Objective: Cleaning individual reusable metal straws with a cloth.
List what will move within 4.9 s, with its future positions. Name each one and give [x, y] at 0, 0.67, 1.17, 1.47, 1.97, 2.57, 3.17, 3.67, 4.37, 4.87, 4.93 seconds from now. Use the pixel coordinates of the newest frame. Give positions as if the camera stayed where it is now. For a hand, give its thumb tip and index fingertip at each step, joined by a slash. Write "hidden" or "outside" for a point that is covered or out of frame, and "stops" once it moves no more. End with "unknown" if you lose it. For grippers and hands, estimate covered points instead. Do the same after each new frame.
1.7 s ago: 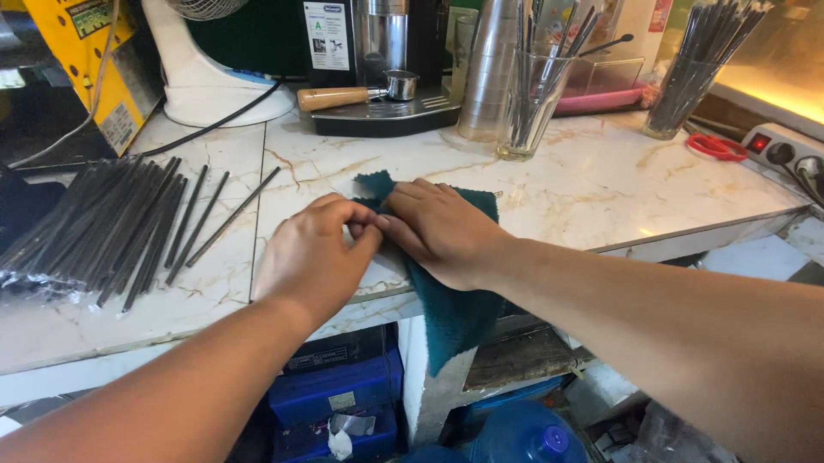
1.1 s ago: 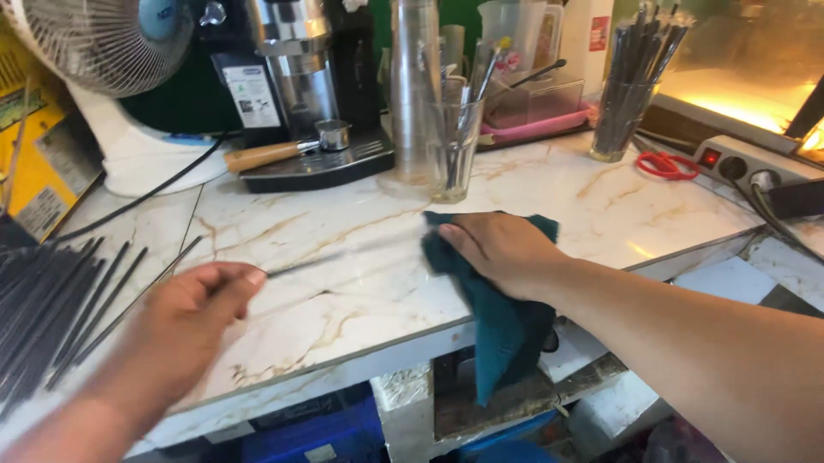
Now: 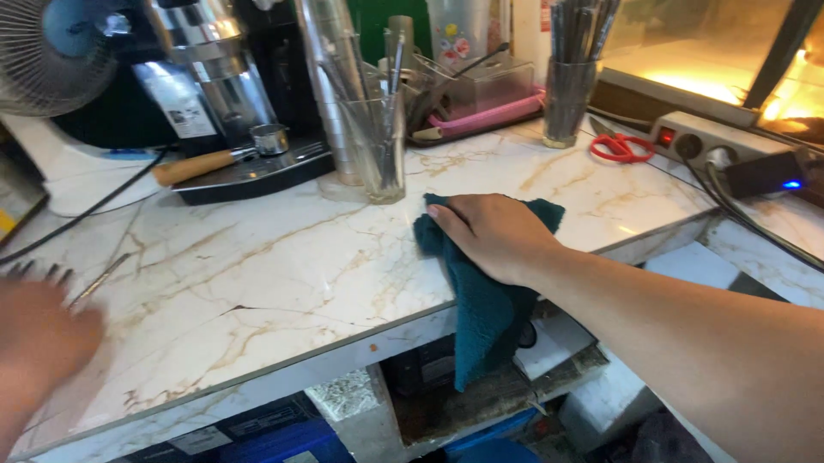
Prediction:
dark teal cloth: [487, 286] [483, 257] [435, 278] [444, 275] [413, 283] [394, 274] [391, 278] [458, 266] [371, 285] [294, 320] [310, 321]
metal straw: [93, 286] [321, 283] [361, 272] [365, 270] [337, 281] [327, 285] [327, 282] [373, 267] [280, 300] [208, 325] [204, 325]
left hand: [91, 326]/[65, 320] [270, 308]/[268, 302] [341, 280]/[332, 276] [330, 284]/[325, 281] [335, 284]/[322, 283] [326, 286]/[316, 285] [332, 289]/[321, 285] [340, 281]/[324, 289] [316, 285]/[310, 284] [194, 336]/[190, 336] [176, 339]/[171, 339]
right hand: [433, 211]/[448, 223] [492, 155]/[482, 183] [379, 270]/[380, 233] [393, 267]/[390, 232] [338, 285]/[352, 235] [327, 316]/[328, 260] [326, 326]/[339, 252] [396, 274]/[400, 226] [287, 325]/[327, 249] [216, 334]/[262, 267] [230, 320]/[273, 260]

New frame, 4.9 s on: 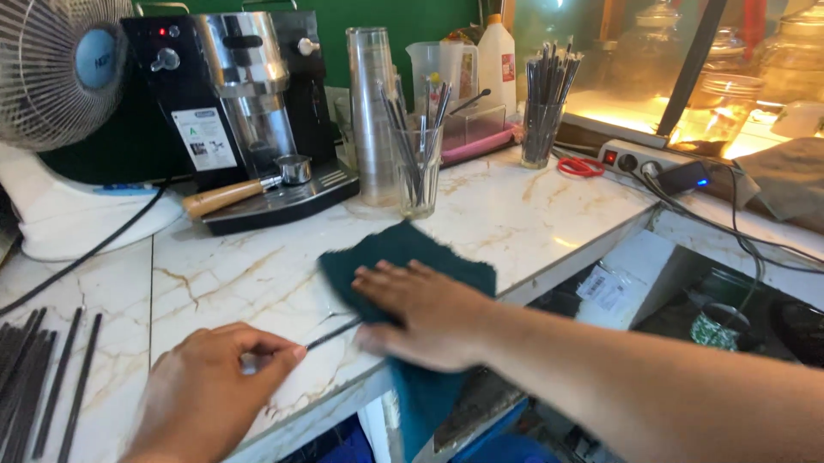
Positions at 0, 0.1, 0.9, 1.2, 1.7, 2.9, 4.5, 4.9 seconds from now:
dark teal cloth: [415, 315] [427, 314] [409, 339] [359, 363] [350, 374] [453, 315] [542, 256] [539, 266]
metal straw: [337, 332] [340, 329] [324, 341] [296, 360] [297, 356] [341, 333] hidden hidden
metal straw: [81, 386] [81, 386] [81, 386] [81, 386] [81, 386] [81, 386] [81, 386] [159, 385]
left hand: [317, 347]/[300, 352] [305, 351]/[286, 357] [286, 366]/[282, 372] [291, 367]/[288, 361] [286, 371]/[281, 364] [290, 362]/[278, 368] [108, 443]/[71, 435] [152, 434]/[143, 431]
right hand: [359, 334]/[359, 277] [365, 321]/[366, 271] [360, 315]/[354, 279] [322, 345]/[304, 308] [301, 364]/[288, 339] [418, 298]/[404, 289] [506, 244]/[491, 239] [503, 246]/[486, 237]

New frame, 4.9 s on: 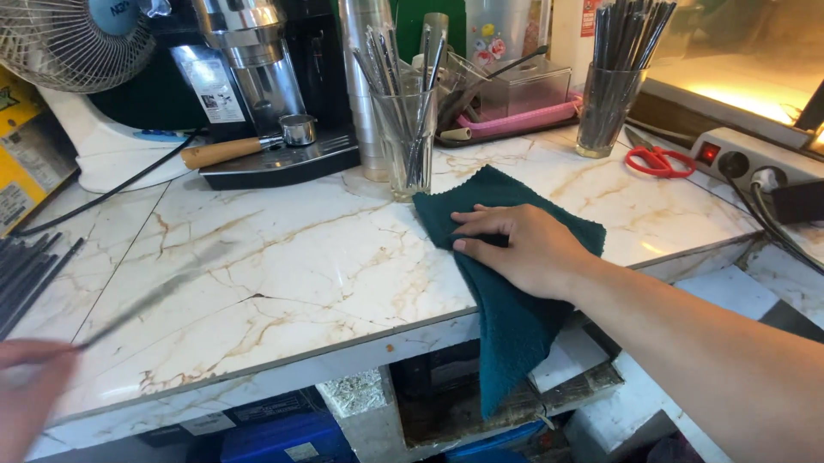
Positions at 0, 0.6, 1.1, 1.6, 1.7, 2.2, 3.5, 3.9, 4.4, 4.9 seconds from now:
dark teal cloth: [510, 280] [368, 308] [395, 308] [359, 313] [350, 318] [472, 299] [507, 294] [502, 293] [509, 302] [423, 326]
metal straw: [135, 309] [295, 285] [315, 285] [287, 291] [282, 289] [340, 282] [370, 71] [397, 118] hidden hidden
left hand: [97, 350]/[96, 345] [278, 299]/[275, 293] [277, 294]/[269, 297] [279, 298]/[269, 302] [277, 297]/[269, 300] [277, 295]/[269, 300] [320, 19]/[321, 9] [376, 91]/[376, 46] [12, 357]/outside outside
right hand: [464, 246]/[455, 231] [300, 294]/[306, 281] [334, 286]/[342, 268] [288, 298]/[298, 281] [278, 300]/[289, 283] [409, 272]/[414, 258] [447, 255]/[458, 246] [449, 255]/[459, 246] [451, 258]/[471, 219] [360, 287]/[394, 236]

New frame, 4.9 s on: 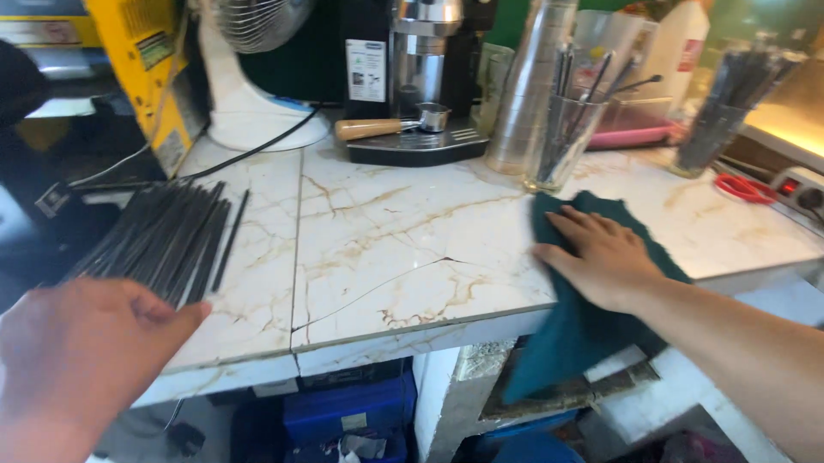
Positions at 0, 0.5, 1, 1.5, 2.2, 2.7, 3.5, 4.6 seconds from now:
dark teal cloth: [595, 289] [574, 298] [566, 294] [532, 305] [519, 297] [470, 297] [469, 295] [518, 293]
metal straw: hidden [208, 255] [235, 245] [463, 248] [440, 255] [419, 262] [417, 261] [433, 252]
left hand: [197, 317]/[152, 329] [197, 314]/[178, 295] [236, 267]/[233, 245] [425, 269]/[421, 263] [409, 271]/[405, 270] stops
right hand: [542, 252]/[557, 214] [524, 245]/[542, 211] [531, 242]/[536, 217] [508, 228]/[508, 223] [478, 243]/[473, 216] [425, 258]/[416, 231] [424, 254]/[417, 227] [475, 238]/[476, 210]

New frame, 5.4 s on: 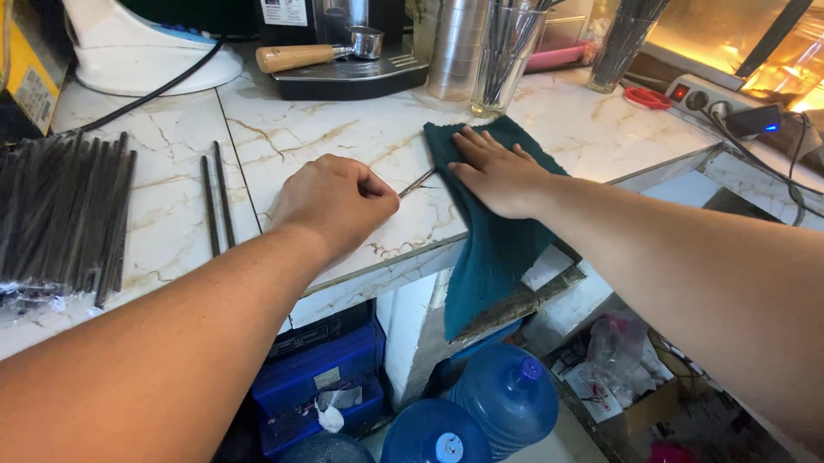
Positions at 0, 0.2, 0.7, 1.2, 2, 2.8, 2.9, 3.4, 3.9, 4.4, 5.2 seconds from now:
dark teal cloth: [496, 219] [475, 230] [500, 220] [452, 235] [451, 234] [454, 234] [452, 233] [499, 213] [461, 232] stops
metal straw: [418, 181] [413, 190] [421, 183] [402, 203] hidden hidden hidden [423, 183] [418, 184] [412, 186] [407, 191]
left hand: [391, 204]/[385, 208] [395, 205]/[387, 210] [395, 205]/[388, 209] [393, 208]/[384, 206] [396, 205]/[386, 209] [395, 206]/[389, 208] [394, 206]/[388, 210] [393, 208]/[388, 212] [398, 202]/[387, 204] [405, 192]/[394, 194] [404, 195]/[389, 204]
right hand: [451, 169]/[453, 137] [436, 180]/[443, 146] [454, 167]/[446, 139] [421, 217]/[401, 181] [418, 203]/[401, 168] [419, 201]/[409, 164] [414, 207]/[399, 171] [456, 159]/[453, 133] [417, 206]/[401, 183] [420, 197]/[413, 179] [420, 198]/[413, 178]

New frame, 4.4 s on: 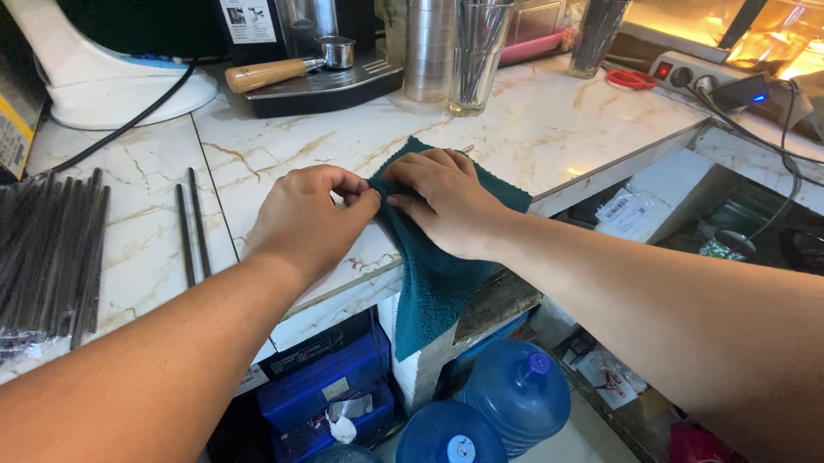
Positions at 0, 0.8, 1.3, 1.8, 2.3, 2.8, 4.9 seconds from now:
dark teal cloth: [442, 240] [441, 237] [497, 213] [452, 225] [525, 206] [444, 232] [570, 169]
metal straw: [382, 192] [378, 197] [408, 173] [380, 194] [406, 166] [363, 193] hidden
metal straw: [198, 223] [198, 223] [198, 223] [198, 223] [198, 223] [198, 223] [237, 210]
left hand: [375, 199]/[366, 201] [374, 202]/[362, 211] [378, 185]/[363, 196] [382, 193]/[366, 212] [355, 168]/[350, 201] [356, 183]/[360, 207] [234, 257]/[220, 259]
right hand: [393, 202]/[385, 184] [394, 203]/[387, 182] [461, 168]/[454, 149] [398, 203]/[386, 179] [474, 168]/[463, 154] [391, 197]/[383, 178] [535, 146]/[516, 121]

